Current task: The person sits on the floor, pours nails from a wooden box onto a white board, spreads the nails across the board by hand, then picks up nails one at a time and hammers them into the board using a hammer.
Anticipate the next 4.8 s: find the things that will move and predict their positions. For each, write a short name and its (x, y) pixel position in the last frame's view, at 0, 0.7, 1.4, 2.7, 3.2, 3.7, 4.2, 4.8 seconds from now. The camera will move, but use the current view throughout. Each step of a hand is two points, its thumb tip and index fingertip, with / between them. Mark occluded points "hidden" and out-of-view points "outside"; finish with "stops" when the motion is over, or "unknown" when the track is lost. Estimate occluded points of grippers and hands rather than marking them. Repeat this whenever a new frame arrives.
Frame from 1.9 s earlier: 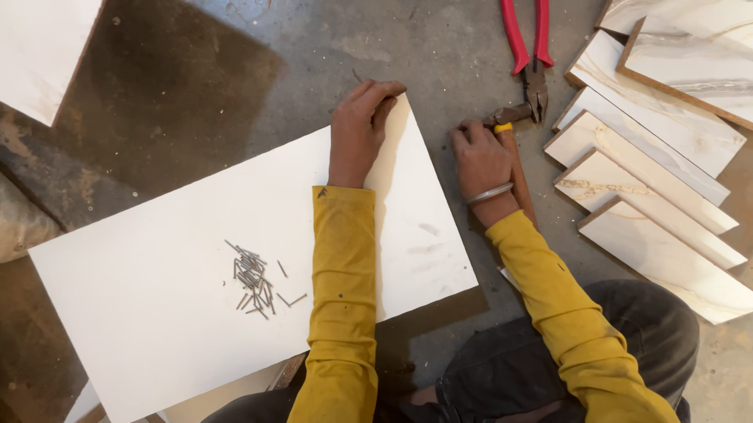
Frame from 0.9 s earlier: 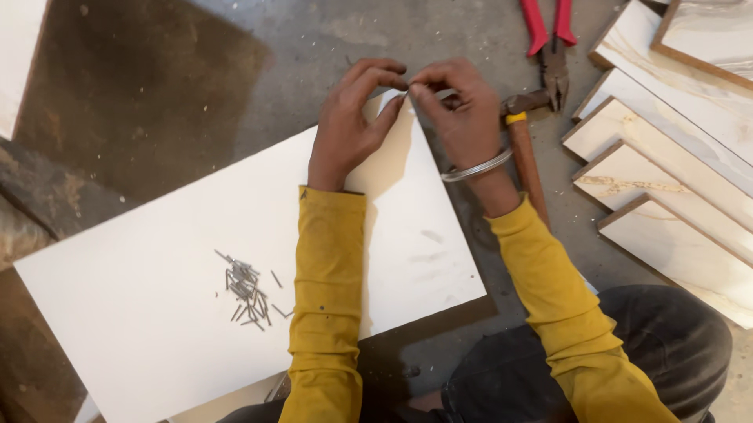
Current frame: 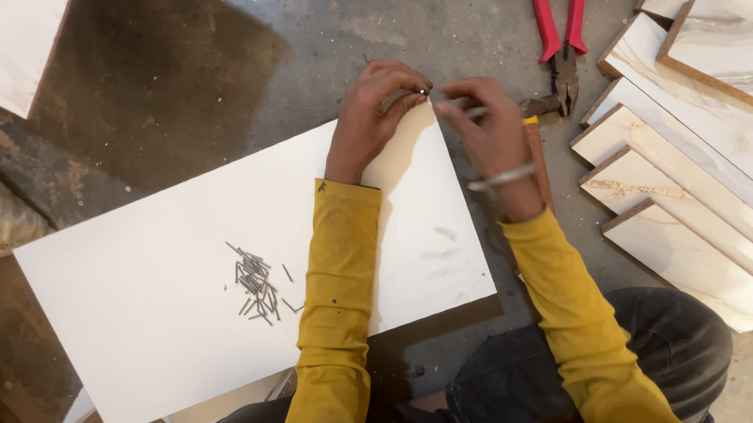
wooden-handled hammer: (539, 165) (540, 167) (485, 137) (503, 148) (475, 132) (547, 80) (591, 220) (570, 268)
left hand: (423, 99)/(421, 89) (418, 97)/(417, 89) (426, 100)/(424, 87) (386, 88)/(377, 23) (386, 87)/(387, 22) (391, 86)/(397, 25) (401, 82)/(411, 35) (496, 243)/(477, 206)
right hand: (445, 107)/(454, 93) (529, 192)/(543, 186) (506, 177)/(514, 163) (527, 180)/(540, 155) (516, 171)/(526, 153) (558, 148)/(555, 139) (572, 236)/(582, 229) (550, 172)/(558, 154)

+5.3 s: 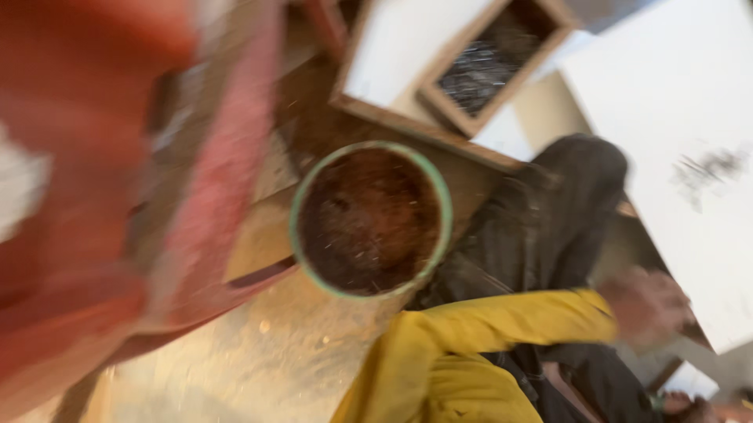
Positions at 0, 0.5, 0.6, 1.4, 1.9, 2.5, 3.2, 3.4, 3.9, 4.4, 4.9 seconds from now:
large white board: (682, 165) (682, 165) (682, 165) (682, 165) (674, 158) (690, 155) (691, 158) (725, 184) outside outside outside
wooden-handled hammer: (729, 405) (731, 409) (726, 403) outside outside stops
left hand: (674, 326)/(690, 304) (479, 52)/(471, 56) (468, 55)/(463, 53) (617, 208)/(604, 204) (613, 224)/(600, 226) (617, 59)/(598, 10) (612, 74)/(553, 63) (610, 103)/(557, 90) (599, 220)/(571, 217) (611, 231)/(605, 229) (631, 229)/(626, 230)
right hand: (697, 376)/(694, 379) (672, 370)/(659, 371) (667, 368)/(658, 369) (659, 357)/(713, 384) (687, 288)/(723, 300) outside (669, 243)/(675, 243) (674, 233)/(691, 243) (721, 300)/outside outside outside

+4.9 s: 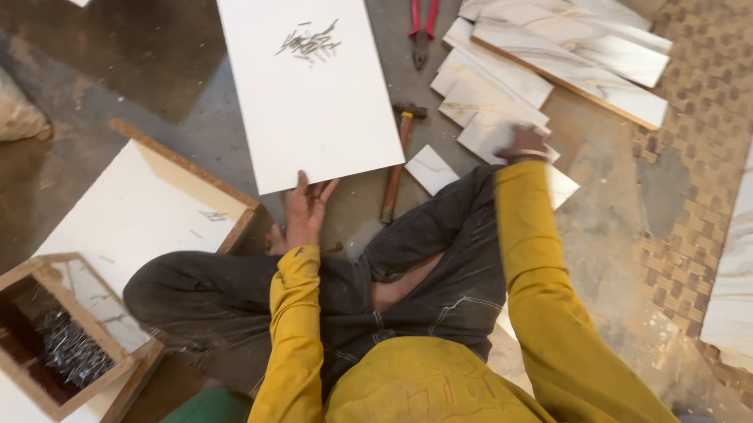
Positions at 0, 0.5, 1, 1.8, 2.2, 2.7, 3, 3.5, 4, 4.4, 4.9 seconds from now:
large white board: (308, 65) (308, 65) (311, 72) (319, 95) (319, 84) (313, 59) (307, 69) (310, 70) (312, 86) (319, 95) (320, 98)
marble-patterned wood strip: (508, 153) (522, 152) (411, 199) (369, 187) (377, 180) (376, 195) (355, 180) (354, 164) (342, 167) stops
left hand: (301, 169)/(309, 162) (300, 157)/(311, 151) (296, 152)/(311, 145) (289, 160)/(314, 149) (286, 171)/(312, 159) (293, 165)/(313, 152) (291, 160)/(306, 150) (305, 161)/(322, 161) (298, 177)/(278, 180) (282, 169)/(254, 159) (286, 170)/(257, 162)
right hand: (489, 150)/(508, 114) (536, 178)/(559, 169) (414, 205)/(413, 206) (361, 173)/(385, 176) (406, 163)/(412, 160) (406, 153)/(408, 124) (402, 166)/(404, 143) (397, 152)/(404, 130) (400, 152)/(408, 118) (402, 145)/(399, 125) (382, 184)/(410, 148)

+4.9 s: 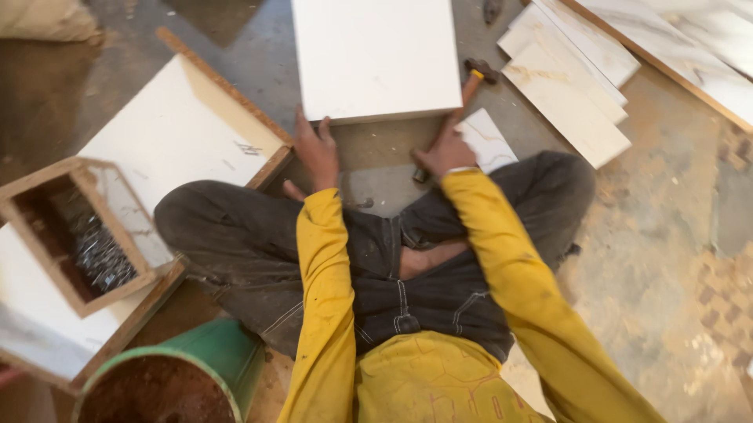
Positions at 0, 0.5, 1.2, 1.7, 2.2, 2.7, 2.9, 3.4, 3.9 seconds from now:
large white board: (374, 41) (378, 36) (384, 50) (386, 44) (385, 46) (387, 53) (387, 57) (389, 61) (390, 65)
wooden-handled hammer: (456, 115) (476, 110) (481, 86) stops
marble-patterned wood strip: (382, 118) (391, 117) (392, 117) (395, 115) stops
left hand: (326, 118)/(298, 104) (332, 115)/(303, 103) (333, 119)/(312, 112) (337, 115)/(311, 104) (336, 116)/(316, 108) (335, 118)/(315, 110) (333, 120)/(316, 115) stops
right hand: (422, 150)/(459, 116) (456, 125)/(477, 96) (454, 106)/(467, 86) (451, 105)/(467, 77) (451, 102)/(468, 80) (459, 103)/(472, 82) (460, 102)/(473, 86) (467, 98)/(474, 85) (469, 99)/(474, 89)

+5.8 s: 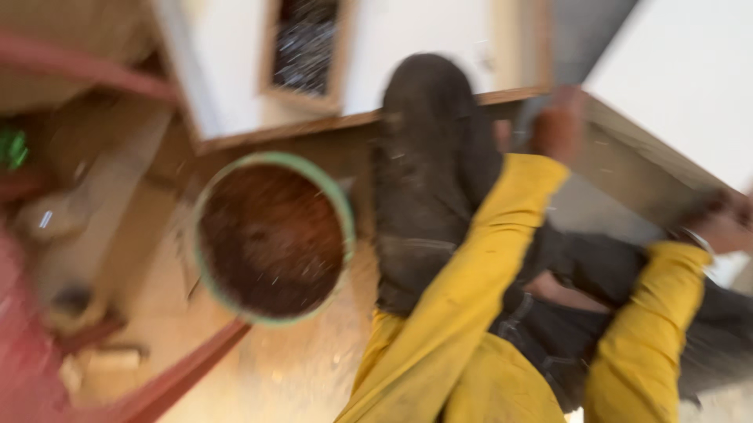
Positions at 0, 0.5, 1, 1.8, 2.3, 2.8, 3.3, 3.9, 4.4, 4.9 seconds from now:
large white board: (692, 76) (685, 74) (679, 72) (698, 98) (708, 91) (713, 91) (743, 71) stops
wooden-handled hammer: outside outside outside outside outside outside outside outside outside (707, 200)
marble-patterned wood strip: (653, 150) (651, 149) (649, 147) (661, 146) (665, 147) (668, 146) (676, 139) stops
small steel nail: hidden hidden hidden hidden hidden hidden hidden (697, 5) (703, 163) (700, 164)

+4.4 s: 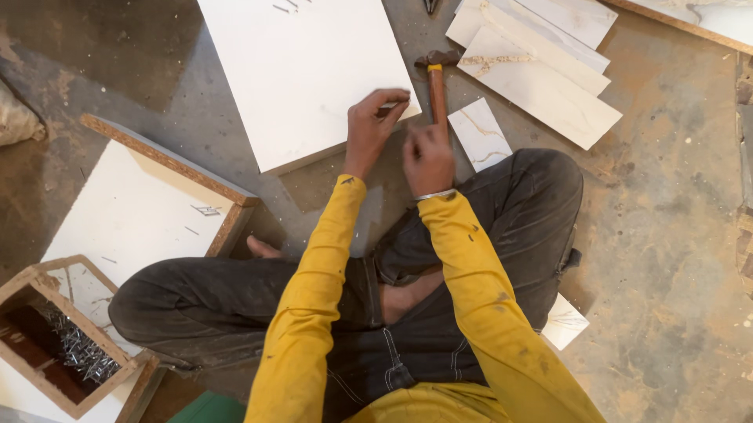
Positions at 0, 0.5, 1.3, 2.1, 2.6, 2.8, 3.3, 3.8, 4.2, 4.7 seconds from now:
wooden-handled hammer: (439, 108) (439, 115) (460, 177) (459, 169) (458, 146) (450, 148) (457, 145) (467, 141) (466, 92) (467, 101)
left hand: (405, 103)/(405, 96) (408, 105)/(407, 99) (406, 105)/(405, 99) (407, 105)/(407, 101) (410, 106)/(410, 101) (411, 104)/(411, 98) (410, 104)/(411, 99) (411, 105)/(410, 102) (394, 94)/(395, 80) (396, 93)/(395, 86)
right hand: (413, 138)/(413, 123) (437, 138)/(451, 123) (461, 206)/(455, 209) (455, 200)/(453, 202) (456, 182)/(463, 172) (455, 180)/(465, 168) (459, 175)/(470, 160) (465, 173)/(478, 157) (443, 127)/(448, 91) (421, 115)/(417, 95)

